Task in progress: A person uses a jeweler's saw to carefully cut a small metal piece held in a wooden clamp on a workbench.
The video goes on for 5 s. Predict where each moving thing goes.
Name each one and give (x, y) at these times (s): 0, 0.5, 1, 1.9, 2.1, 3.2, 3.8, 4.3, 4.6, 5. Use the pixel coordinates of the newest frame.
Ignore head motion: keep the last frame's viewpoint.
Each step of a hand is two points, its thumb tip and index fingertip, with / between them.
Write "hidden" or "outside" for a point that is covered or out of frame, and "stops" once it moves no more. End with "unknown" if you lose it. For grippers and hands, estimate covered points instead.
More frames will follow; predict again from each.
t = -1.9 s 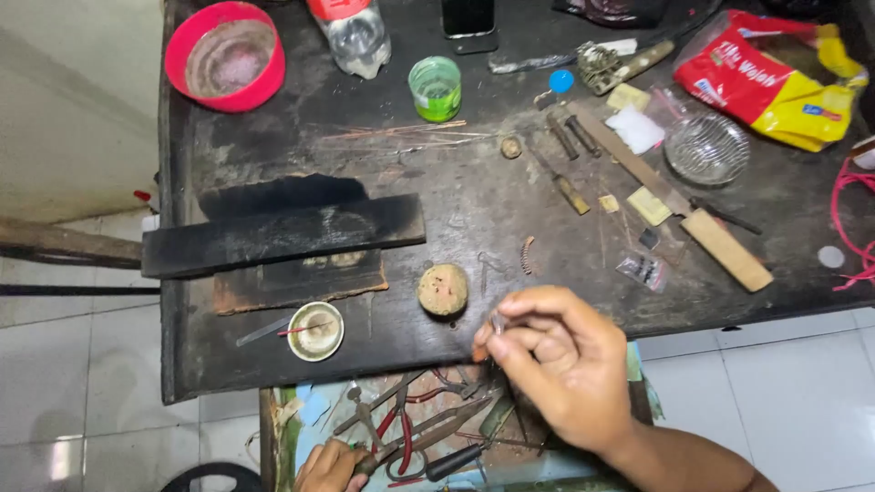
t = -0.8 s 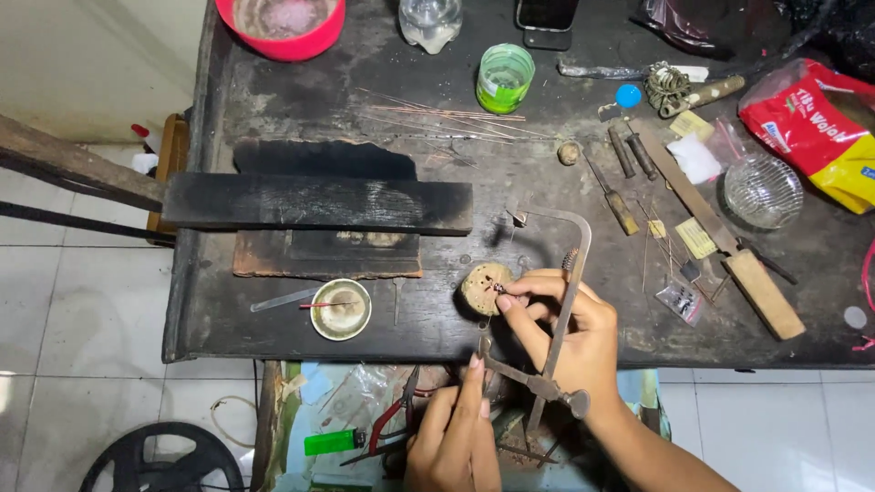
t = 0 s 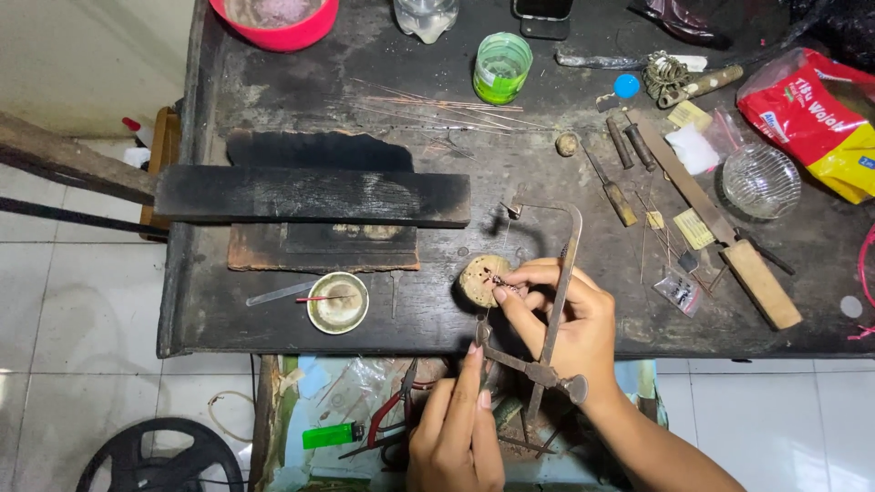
jeweler's saw: (558, 303) (551, 322) (546, 334) (434, 319) (427, 307) (444, 401) (497, 450) hidden hidden hidden
curved beaded metal piece: (506, 284) (505, 285) (505, 285) (516, 284) (519, 285) (552, 286) (522, 377) (522, 365) (521, 376) (511, 381)
left hand: (476, 393)/(478, 346) (467, 414)/(474, 373) (464, 428)/(469, 385) (462, 433)/(460, 392) (461, 430)/(458, 381) (369, 477)/(391, 463) (503, 398)/(501, 363) (512, 387)/(508, 373) (514, 395)/(507, 379) (505, 400)/(498, 387)
right hand: (501, 291)/(508, 284) (500, 293)/(507, 288) (499, 292)/(505, 288) (505, 289)/(508, 284) (506, 289)/(509, 283) (540, 293)/(562, 280) (530, 385)/(554, 371) (520, 376)/(538, 367) (522, 382)/(543, 378) (517, 387)/(524, 371)

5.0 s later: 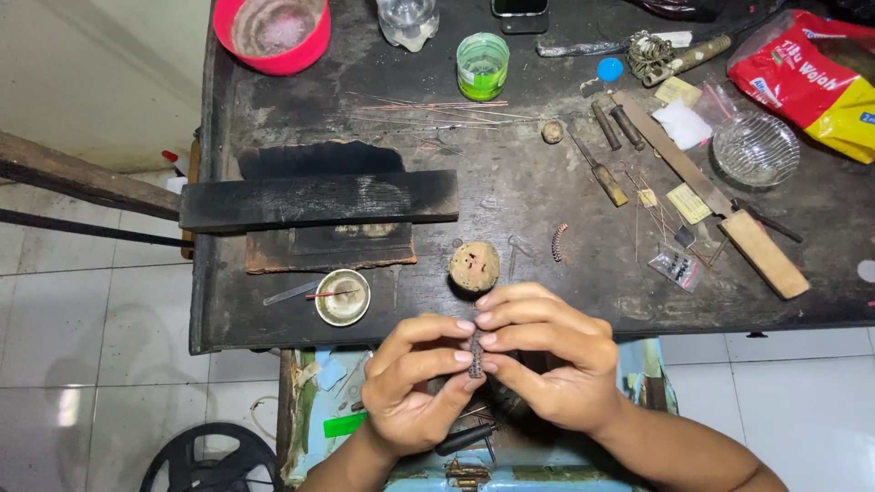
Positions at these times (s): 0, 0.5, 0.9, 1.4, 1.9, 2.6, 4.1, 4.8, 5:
curved beaded metal piece: (476, 355) (466, 367) (468, 372) (470, 372) (465, 376) (479, 378) (475, 357) stops
left hand: (474, 373)/(464, 361) (469, 383)/(462, 378) (471, 386)/(463, 383) (465, 380)/(452, 372) (463, 384)/(436, 383) (472, 390)/(449, 377) (458, 370)/(416, 363) (455, 367)/(414, 362) (455, 366)/(421, 356)
right hand: (481, 360)/(486, 345) (490, 380)/(464, 358) (491, 379)/(463, 361) (499, 371)/(465, 363) (495, 367)/(467, 357) (502, 371)/(475, 356) (501, 347)/(484, 337) stops

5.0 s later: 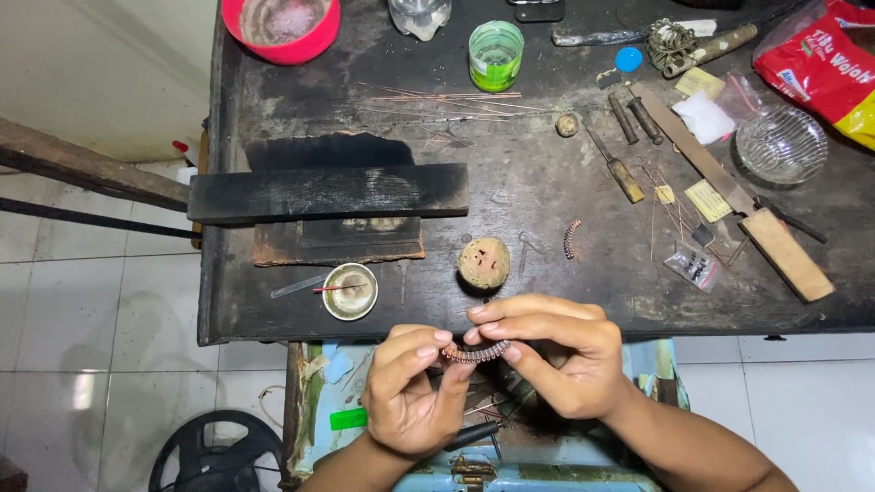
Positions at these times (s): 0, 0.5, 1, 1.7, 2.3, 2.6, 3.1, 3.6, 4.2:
curved beaded metal piece: (477, 354) (475, 350) (471, 345) (477, 341) (474, 306) (476, 299) (485, 294) (496, 291) (487, 311)
left hand: (461, 366)/(427, 355) (456, 367)/(443, 341) (454, 373)/(447, 340) (458, 345)/(454, 335) (456, 315)/(455, 301) (462, 309)/(459, 295) (459, 308)/(456, 295) (471, 317)/(464, 285) (462, 314)/(464, 298)
right hand: (503, 345)/(486, 333) (499, 354)/(483, 336) (498, 356)/(492, 350) (479, 348)/(504, 334) (480, 311)/(495, 310) (483, 305)/(499, 304) (489, 300)/(512, 302) (505, 299)/(524, 298) (479, 313)/(478, 302)

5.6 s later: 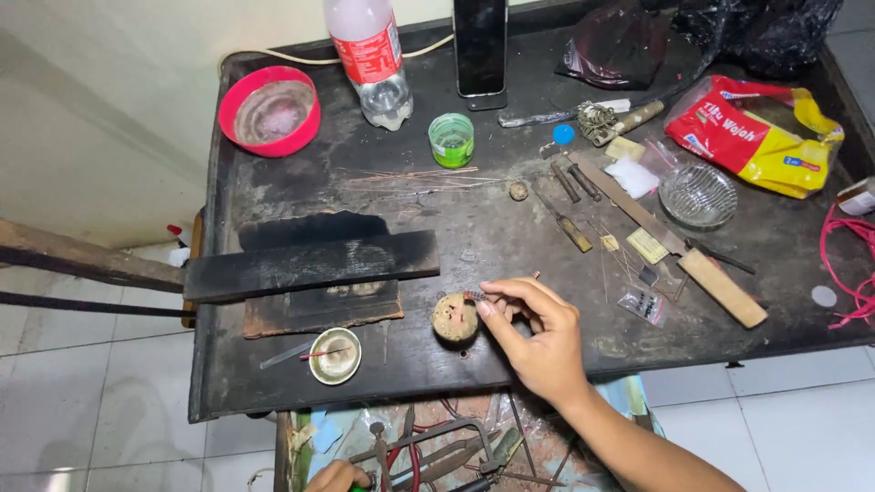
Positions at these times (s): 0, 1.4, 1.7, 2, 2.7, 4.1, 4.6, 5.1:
jeweler's saw: (427, 435) (383, 349) (377, 368) (402, 383) (454, 380) (478, 344) (503, 334) (497, 321)
curved beaded metal piece: (483, 297) (472, 317) (469, 315) (460, 319) (450, 316) stops
left hand: (379, 483)/(374, 489) (417, 457)/(445, 424) (435, 446)/(420, 426) (438, 446)/(428, 420) (447, 436)/(439, 411) (447, 416)/(437, 381) (443, 417)/(443, 387) (440, 405)/(441, 375)
right hand: (481, 308)/(482, 292) (470, 325)/(463, 319) (465, 324)/(461, 319) (464, 342)/(455, 314) (465, 327)/(468, 318) stops

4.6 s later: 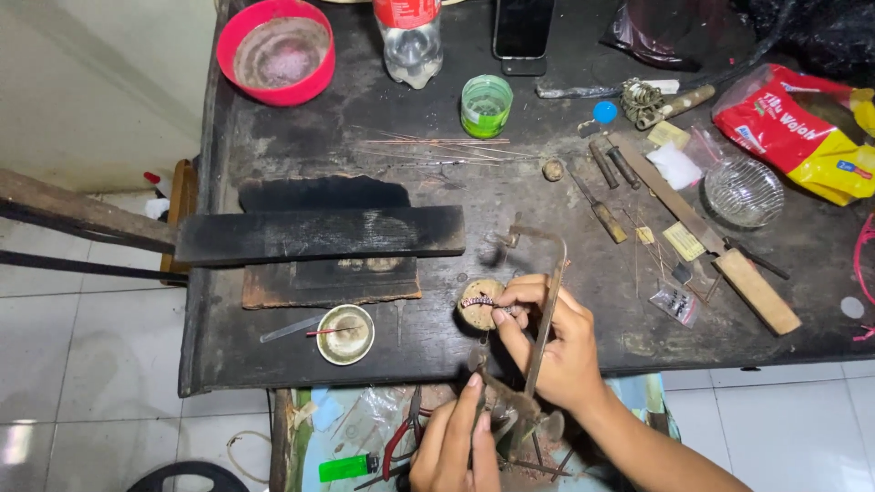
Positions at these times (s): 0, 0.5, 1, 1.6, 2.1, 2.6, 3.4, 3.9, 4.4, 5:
jeweler's saw: (545, 325) (541, 311) (542, 307) (540, 309) (541, 332) (544, 341) (545, 341) (541, 361) (542, 360) (545, 352)
left hand: (478, 412)/(480, 379) (477, 399)/(479, 366) (482, 399)/(482, 362) (474, 401)/(480, 366) (473, 429)/(478, 391) (470, 436)/(477, 399) (469, 427)/(477, 397) (470, 457)/(468, 420) (473, 450)/(472, 412) (473, 443)/(477, 408)

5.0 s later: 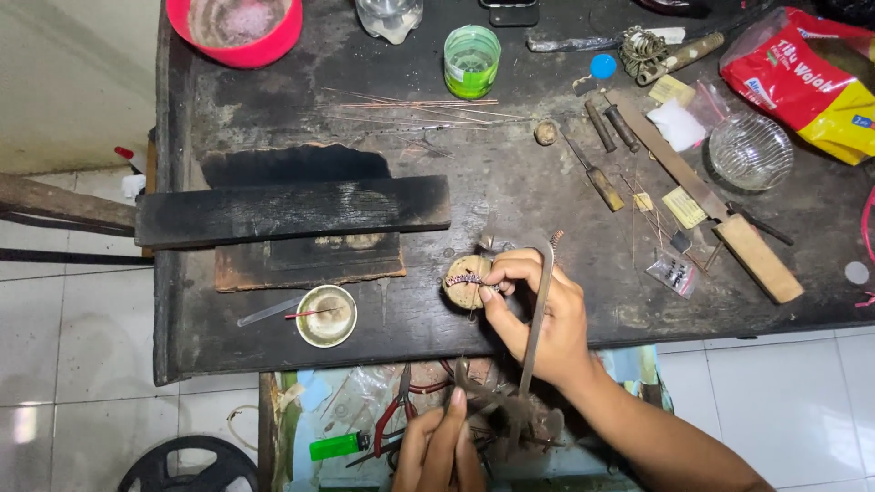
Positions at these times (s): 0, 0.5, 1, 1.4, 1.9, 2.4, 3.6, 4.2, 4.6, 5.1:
jeweler's saw: (535, 332) (527, 339) (476, 337) (421, 297) (411, 313) (410, 311) (409, 316) (413, 308) (411, 320) (410, 318)

